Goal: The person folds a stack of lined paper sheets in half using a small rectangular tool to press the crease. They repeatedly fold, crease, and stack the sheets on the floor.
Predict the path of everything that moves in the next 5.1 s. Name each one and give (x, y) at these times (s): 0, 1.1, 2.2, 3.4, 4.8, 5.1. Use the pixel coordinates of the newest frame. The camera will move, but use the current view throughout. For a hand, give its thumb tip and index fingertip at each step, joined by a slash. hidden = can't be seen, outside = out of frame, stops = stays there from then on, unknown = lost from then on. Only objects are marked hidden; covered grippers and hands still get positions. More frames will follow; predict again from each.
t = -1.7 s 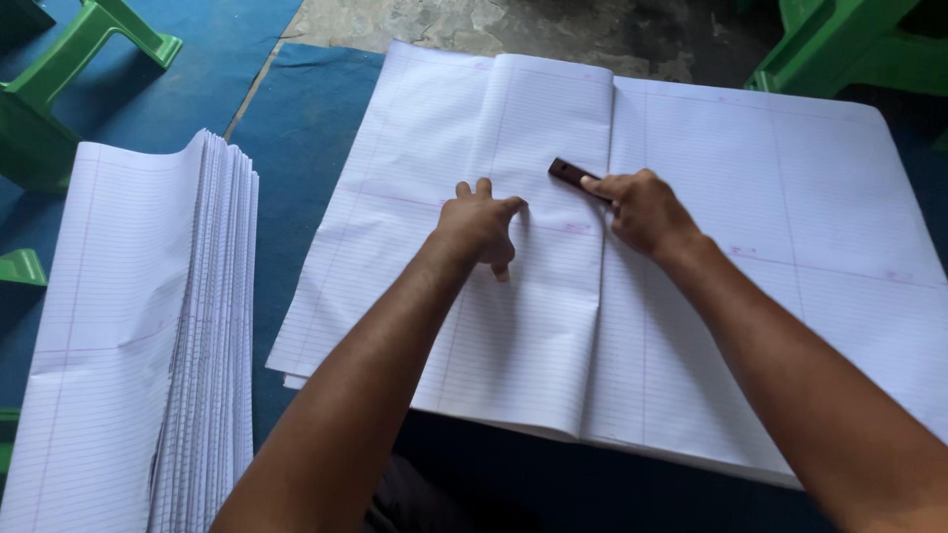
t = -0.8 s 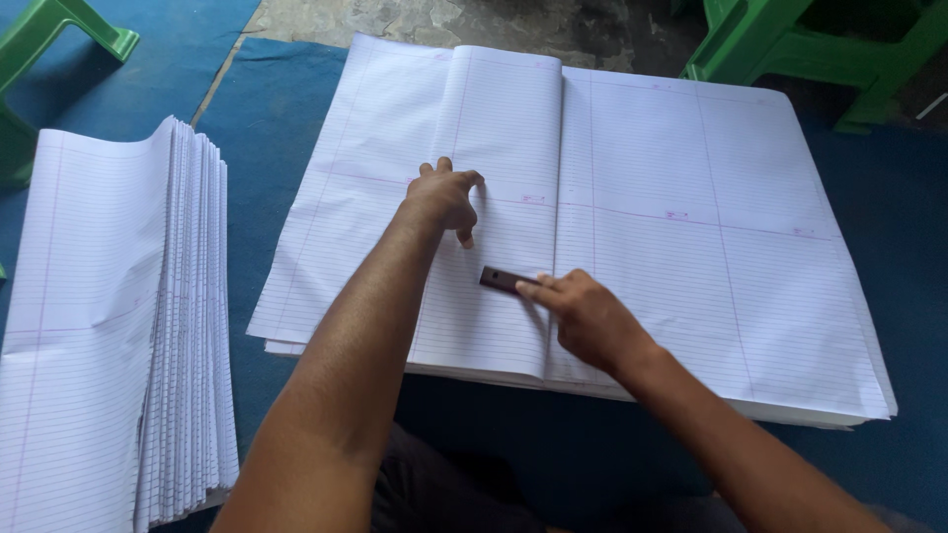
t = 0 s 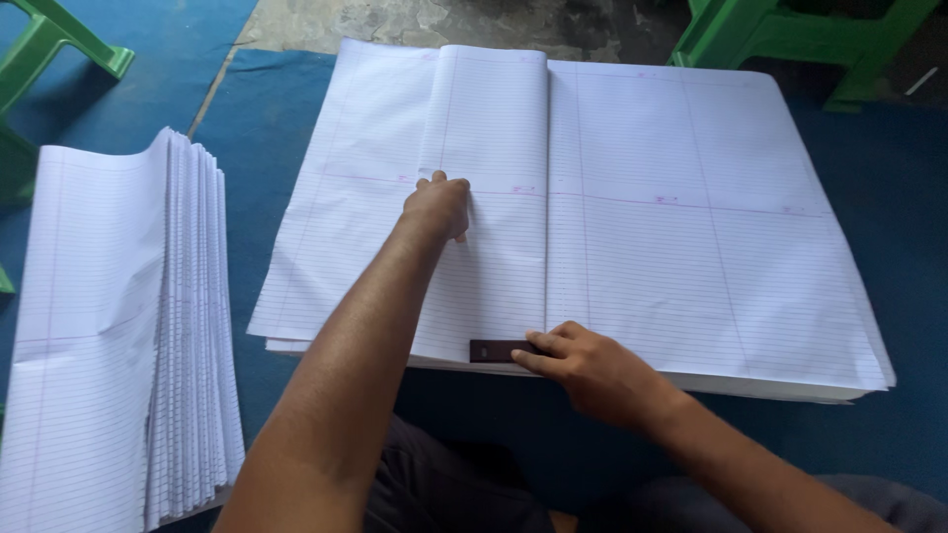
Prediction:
dark brown rectangular creasing tool: (504, 351) (921, 267) (920, 371) stops
folded bundle of lined paper: (486, 204) (515, 201) (524, 177) (562, 138) (188, 230) (84, 273)
left hand: (454, 236)/(464, 193) (492, 242)/(502, 218) (600, 213)/(585, 165) (530, 97)/(522, 68) (112, 260)/(79, 222) (4, 312)/outside
right hand: (562, 364)/(516, 351) (921, 306)/(924, 278) outside (629, 158)/(605, 186) (243, 282)/(272, 249) (125, 325)/(165, 283)

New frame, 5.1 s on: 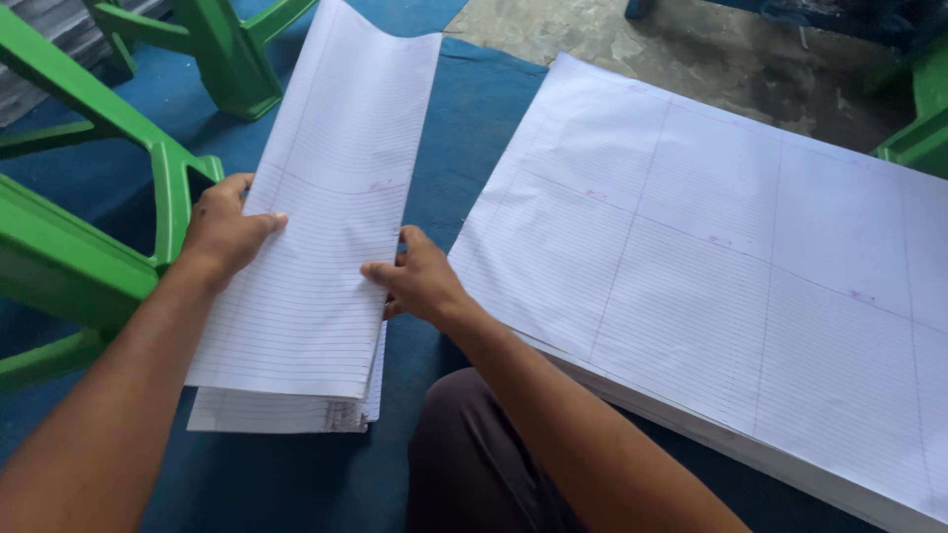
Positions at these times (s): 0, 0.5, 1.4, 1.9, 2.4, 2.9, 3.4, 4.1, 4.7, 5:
folded bundle of lined paper: (329, 207) (292, 251) (306, 253) (308, 261) stops
left hand: (282, 220)/(261, 186) (253, 262)/(232, 235) (266, 254)/(246, 247) (351, 224)/(340, 197) (471, 245)/(451, 236) (500, 275)/(488, 262) (508, 283)/(498, 274) (518, 288)/(499, 269) (524, 296)/(504, 271) (520, 306)/(498, 290)
right hand: (365, 261)/(389, 236) (317, 294)/(342, 282) (326, 291)/(372, 265) (383, 259)/(403, 233) (683, 296)/(692, 278) outside outside outside outside outside

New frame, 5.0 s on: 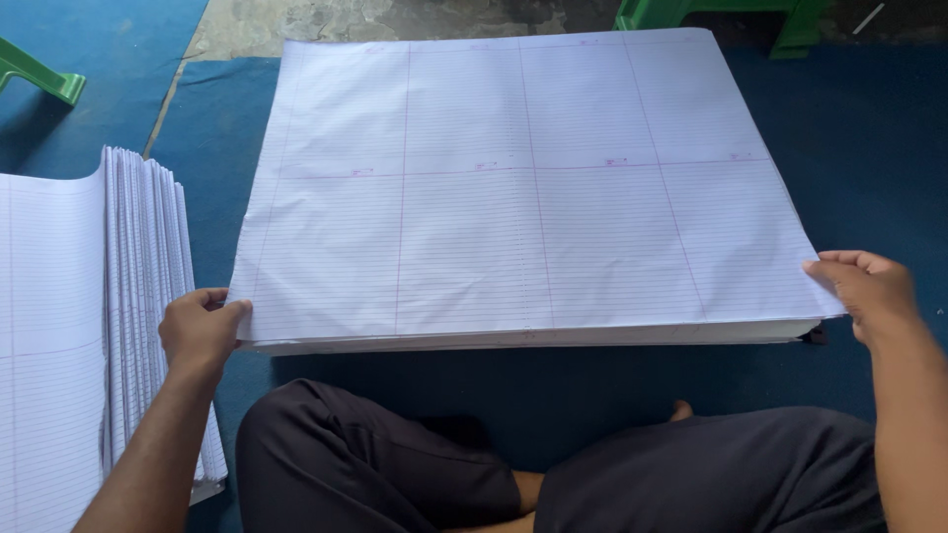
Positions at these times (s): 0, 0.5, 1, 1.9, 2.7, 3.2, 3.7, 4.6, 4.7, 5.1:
left hand: (243, 305)/(224, 298) (242, 314)/(230, 310) (237, 322)/(226, 316) (238, 329)/(225, 325) (322, 271)/(308, 254) (620, 284)/(618, 274) (859, 360)/(853, 313) (907, 353)/(908, 320) (913, 354)/(909, 319) (922, 352)/(913, 320)
right hand: (807, 268)/(821, 259) (813, 277)/(827, 270) (819, 281)/(837, 273) (833, 294)/(850, 282) (843, 288)/(844, 281) (848, 298)/(854, 287) (898, 292)/(890, 292) (942, 301)/outside (944, 300)/(946, 288) (945, 299)/(941, 294)

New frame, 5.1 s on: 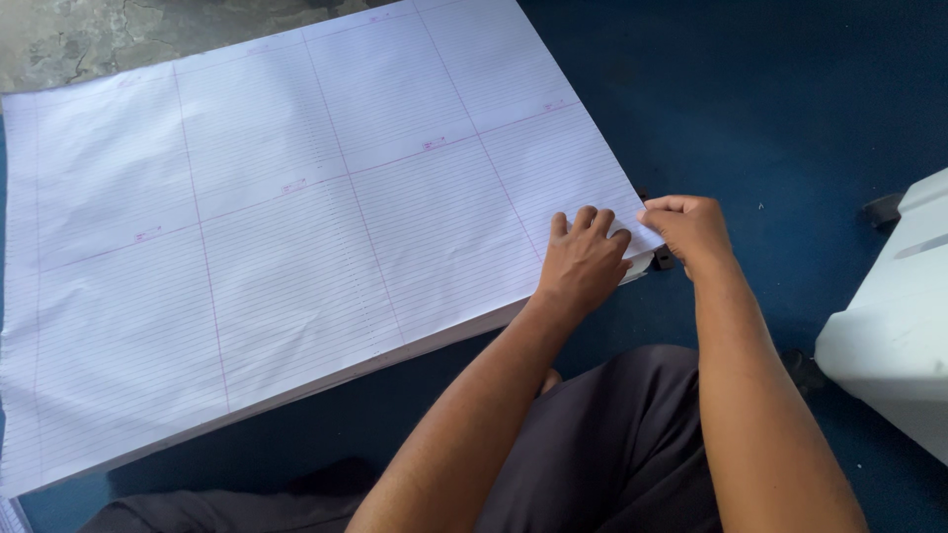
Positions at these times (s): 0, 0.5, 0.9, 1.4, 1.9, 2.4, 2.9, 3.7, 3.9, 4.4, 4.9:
batch of large unfolded lined sheets: (344, 181) (343, 177) (342, 176) (343, 176) (350, 171) (359, 157) (376, 147) (382, 143) (383, 141) stops
left hand: (629, 267)/(622, 241) (629, 263)/(618, 227) (627, 234)/(616, 227) (631, 247)/(616, 233) (599, 185)/(592, 165) (575, 125)/(560, 129) (530, 83)/(525, 99) (519, 61)/(518, 74) (558, 59)/(522, 74) (563, 69)/(533, 66) (567, 63)/(553, 68)
right hand: (642, 215)/(645, 209) (655, 172)/(641, 189) (662, 176)/(645, 183) (644, 208)/(643, 223) (655, 219)/(661, 242) (639, 198)/(660, 223) (634, 219)/(656, 226) (645, 216)/(663, 219) stops

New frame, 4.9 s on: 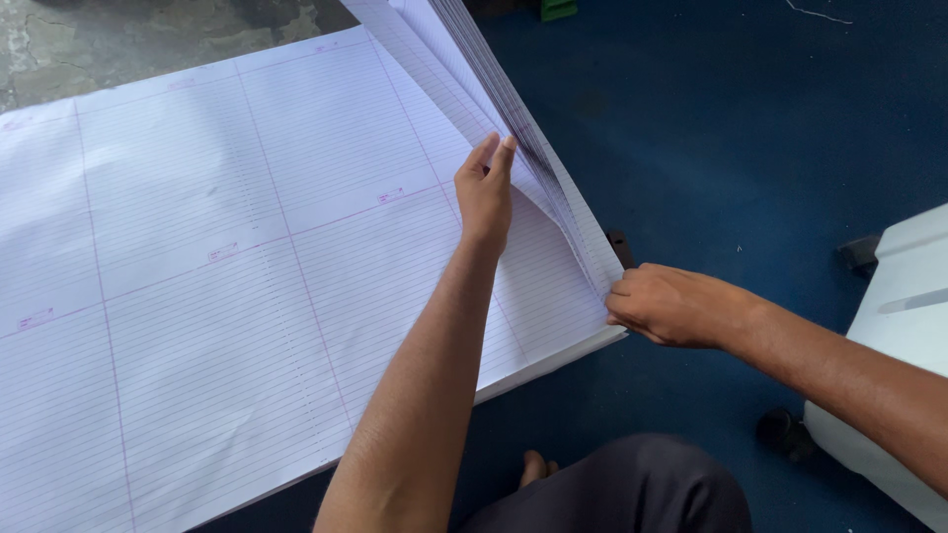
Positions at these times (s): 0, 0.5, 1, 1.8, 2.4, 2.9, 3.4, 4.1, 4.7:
left hand: (510, 140)/(497, 137) (511, 147)/(516, 155) (520, 152)/(512, 166) (511, 147)/(510, 137) (518, 171)/(471, 120) (539, 145)/(505, 143) (535, 147)/(505, 141) (523, 154)/(523, 164) (525, 153)/(527, 168)

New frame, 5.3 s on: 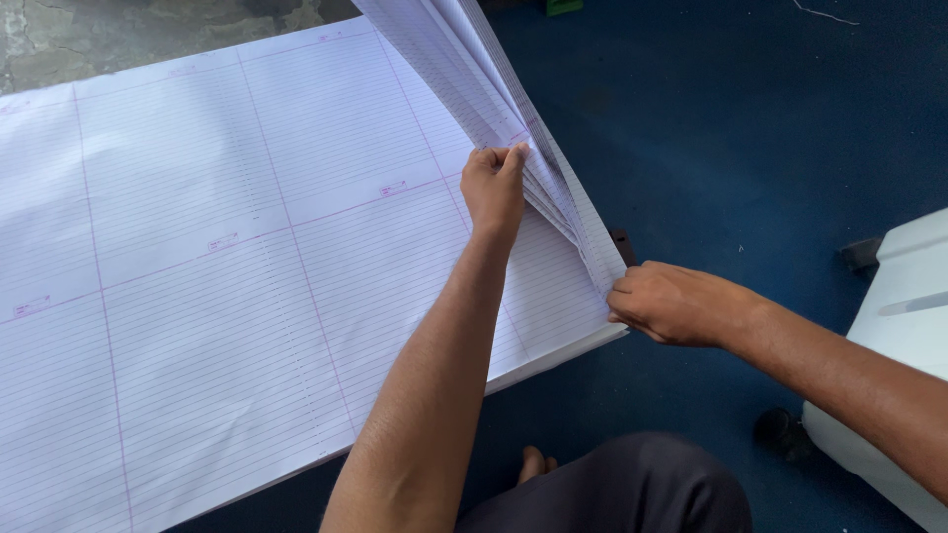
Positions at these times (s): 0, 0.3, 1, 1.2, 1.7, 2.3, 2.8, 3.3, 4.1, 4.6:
left hand: (522, 146)/(522, 165) (517, 151)/(511, 164) (514, 153)/(481, 112) (514, 138)/(515, 130) (530, 133)/(513, 130) (517, 139)/(518, 144) (503, 142)/(512, 156) (494, 122)/(463, 124) (601, 365)/(582, 272) (629, 373)/(590, 287)
right hand: (610, 320)/(627, 321) (609, 319)/(629, 320) (611, 316)/(626, 317) (611, 315)/(629, 316) (609, 314)/(627, 315) (611, 311)/(624, 311) (577, 246)/(598, 228) (598, 182)/(584, 200) (633, 183)/(595, 218) (613, 231)/(605, 232)

